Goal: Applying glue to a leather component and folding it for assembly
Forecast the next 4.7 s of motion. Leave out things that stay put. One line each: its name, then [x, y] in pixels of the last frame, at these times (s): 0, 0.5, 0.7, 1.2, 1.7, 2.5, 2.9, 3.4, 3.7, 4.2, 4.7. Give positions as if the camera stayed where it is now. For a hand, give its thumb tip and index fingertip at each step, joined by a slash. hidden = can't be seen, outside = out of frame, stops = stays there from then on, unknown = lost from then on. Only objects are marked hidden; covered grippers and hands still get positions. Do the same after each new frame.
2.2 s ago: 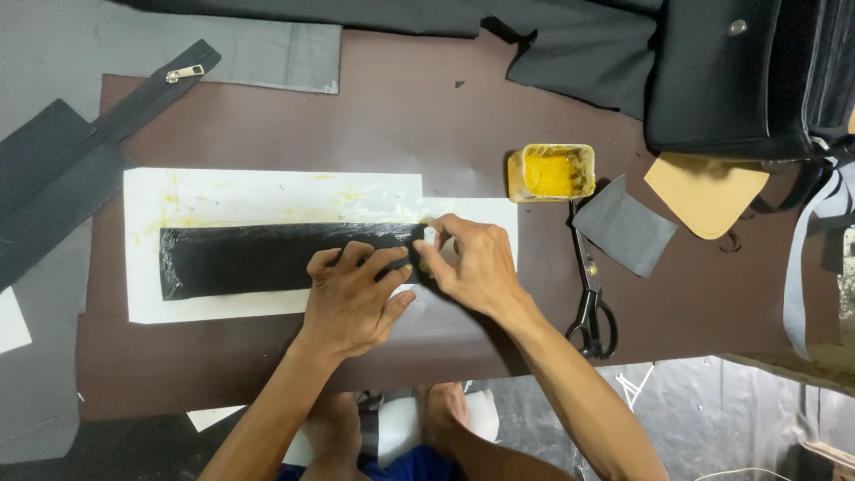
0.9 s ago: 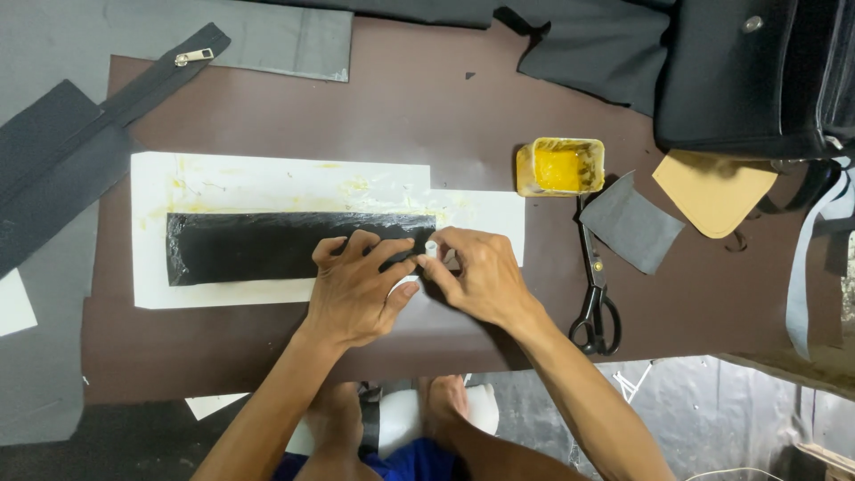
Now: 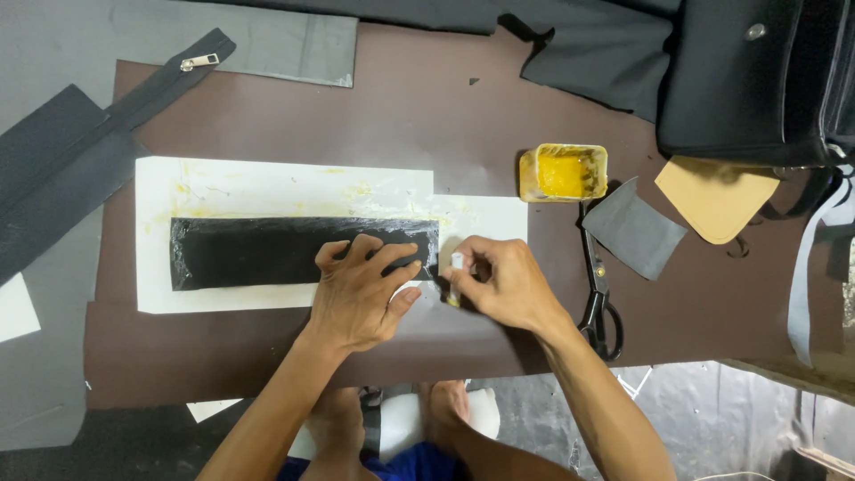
small white glue brush: [456, 277] [444, 274] [449, 252] [460, 261] [440, 243] [446, 220] [442, 214] [434, 242] [433, 266] [447, 248] [473, 262]
right hand: [454, 276]/[462, 275] [443, 270]/[450, 270] [451, 245]/[459, 250] [458, 255]/[464, 257] [435, 241]/[443, 242] [447, 227]/[451, 222] [439, 211]/[446, 210] [426, 243]/[437, 242] [428, 268]/[437, 269] [446, 245]/[450, 242] [475, 252]/[477, 257]

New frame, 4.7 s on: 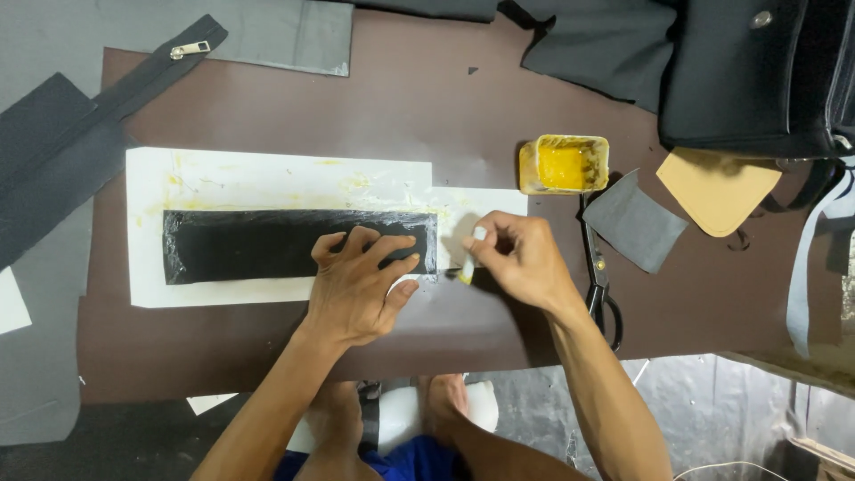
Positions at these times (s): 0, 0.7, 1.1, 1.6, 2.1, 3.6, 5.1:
small white glue brush: [472, 255] [451, 247] [429, 250] [461, 239] [586, 154] [490, 239] [453, 280]
right hand: [474, 245]/[476, 250] [450, 246]/[449, 241] [428, 256]/[434, 251] [459, 233]/[467, 234] [586, 149]/[594, 146] [490, 234]/[489, 232] [451, 269]/[452, 274]

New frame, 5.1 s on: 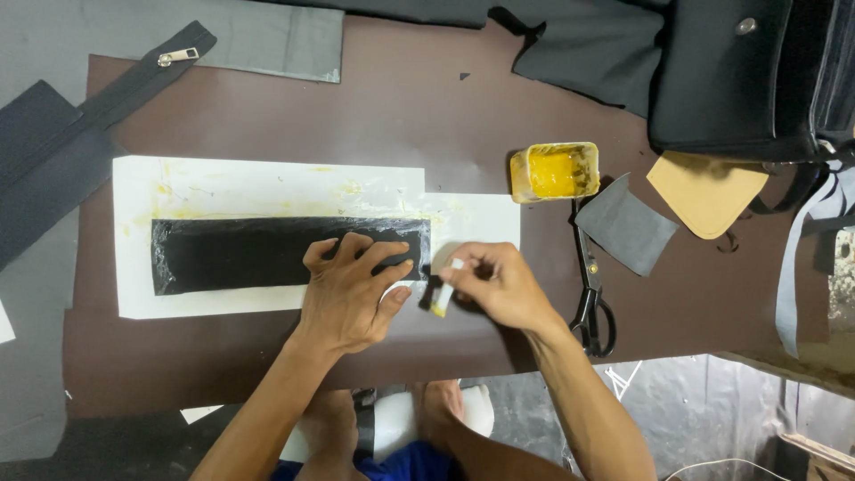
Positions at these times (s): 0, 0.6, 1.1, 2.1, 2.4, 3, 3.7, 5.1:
small white glue brush: [446, 287] [476, 229] [435, 210] [516, 234] [524, 231] [577, 233] [567, 232] [599, 143]
black leather strip: [291, 253] [291, 253] [291, 253] [291, 253] [306, 251] [269, 265] [348, 208] [267, 170]
white glue-stained backing paper: [311, 234] [311, 234] [311, 234] [326, 236] [324, 231] [279, 224] [322, 190] [231, 164]
left hand: [404, 288]/[406, 271] [424, 304]/[411, 273] [420, 298]/[408, 268] [284, 191]/[277, 177] [281, 199]/[279, 154] [167, 229]/[167, 209] [289, 237]/[257, 197] [221, 252]/[223, 235]
right hand: [445, 276]/[445, 281] [485, 221]/[477, 226] [426, 209]/[427, 204] [534, 215]/[528, 218] [548, 217]/[538, 219] [595, 217]/[580, 226] [585, 218]/[572, 224] [617, 136]/[613, 135]

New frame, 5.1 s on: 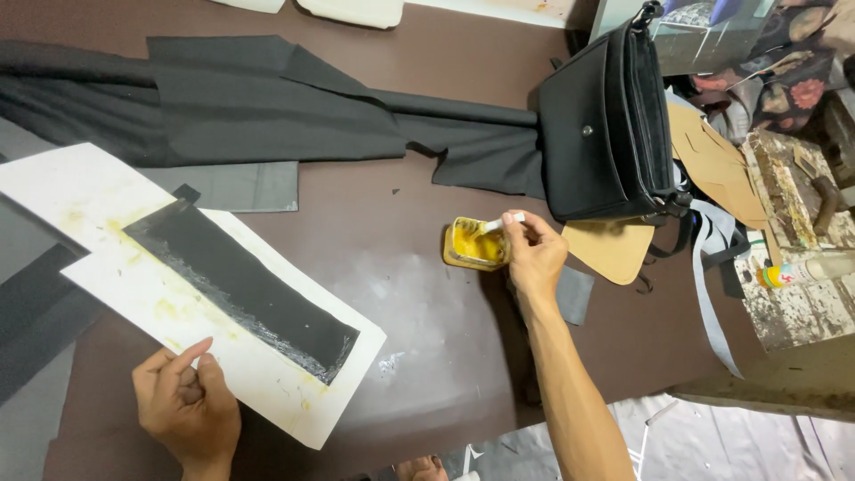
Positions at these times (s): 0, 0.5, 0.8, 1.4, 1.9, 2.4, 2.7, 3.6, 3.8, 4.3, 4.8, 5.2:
small white glue brush: [498, 223] [489, 284] [493, 305] [465, 316] [463, 326] [459, 326] [461, 325] [373, 313] [371, 316] [370, 327] [369, 351] [376, 334]
black leather strip: [240, 283] [233, 286] [231, 319] [254, 328] [252, 328] [245, 330] stops
white glue-stained backing paper: [210, 283] [203, 287] [200, 331] [223, 344] [220, 346] stops
left hand: [200, 358]/[202, 342] [199, 358]/[198, 342] [238, 403]/[210, 381] [247, 419]/[215, 398] [253, 414]/[243, 410] [336, 343]/[343, 337] [345, 327]/[356, 327] [342, 327]/[348, 327] stops
right hand: [508, 216]/[507, 216] [495, 273]/[495, 277] [504, 291]/[500, 292] [474, 309]/[470, 303] [473, 318]/[467, 314] [468, 315]/[464, 310] [470, 315]/[467, 309] [370, 304]/[378, 306] [368, 305]/[377, 309] [367, 315]/[374, 319] [366, 344]/[375, 346] [373, 326]/[378, 327]

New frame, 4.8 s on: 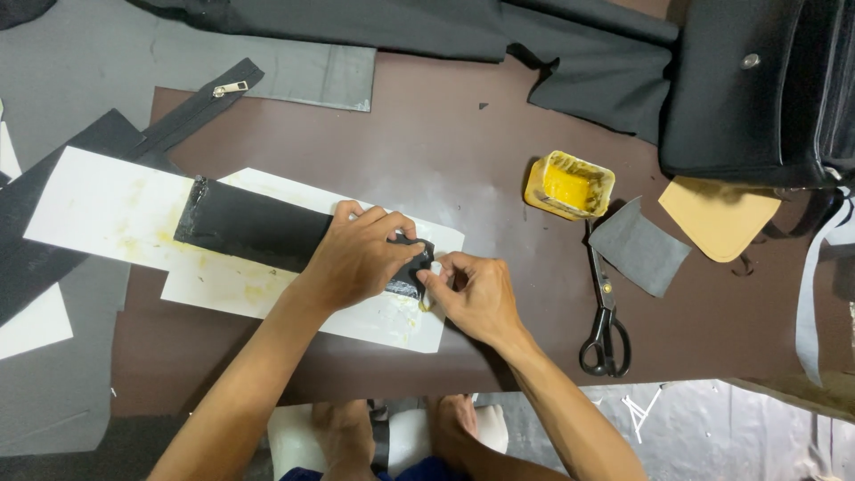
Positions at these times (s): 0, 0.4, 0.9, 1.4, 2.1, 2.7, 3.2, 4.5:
small white glue brush: [430, 285] [441, 268] [446, 285] [437, 298] [437, 266] [429, 258] [607, 184] [573, 242]
right hand: [428, 276]/[436, 280] [440, 259]/[445, 262] [438, 274]/[444, 280] [430, 292]/[437, 290] [433, 260]/[441, 265] [425, 253]/[432, 254] [615, 174]/[617, 172] [576, 234]/[581, 230]

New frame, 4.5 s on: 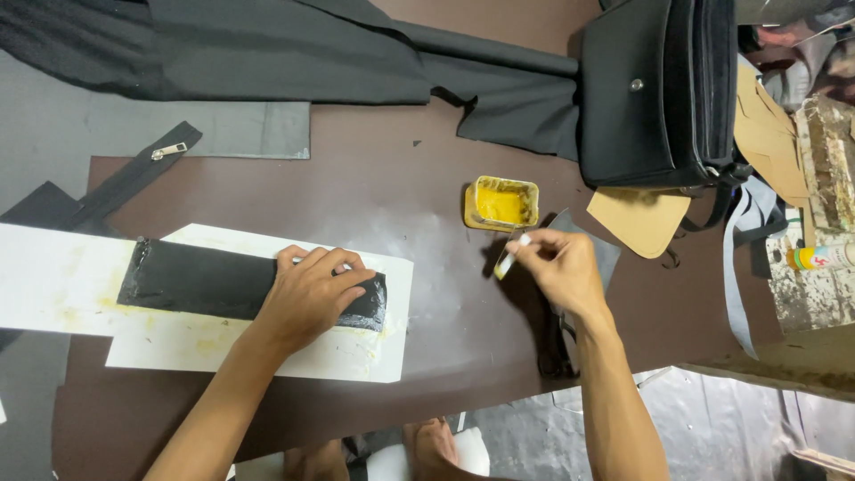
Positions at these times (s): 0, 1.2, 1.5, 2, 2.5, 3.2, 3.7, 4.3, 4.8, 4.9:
small white glue brush: [510, 257] [417, 270] [391, 273] [384, 291] [434, 252] [401, 261] [386, 293] [404, 274] [394, 311] [409, 306]
right hand: [511, 249]/[516, 245] [416, 264]/[418, 263] [381, 275]/[384, 269] [380, 298]/[379, 291] [434, 255]/[437, 251] [399, 266]/[399, 263] [380, 298]/[384, 294] [402, 272]/[408, 269] [390, 310]/[393, 308] [408, 301]/[411, 302]

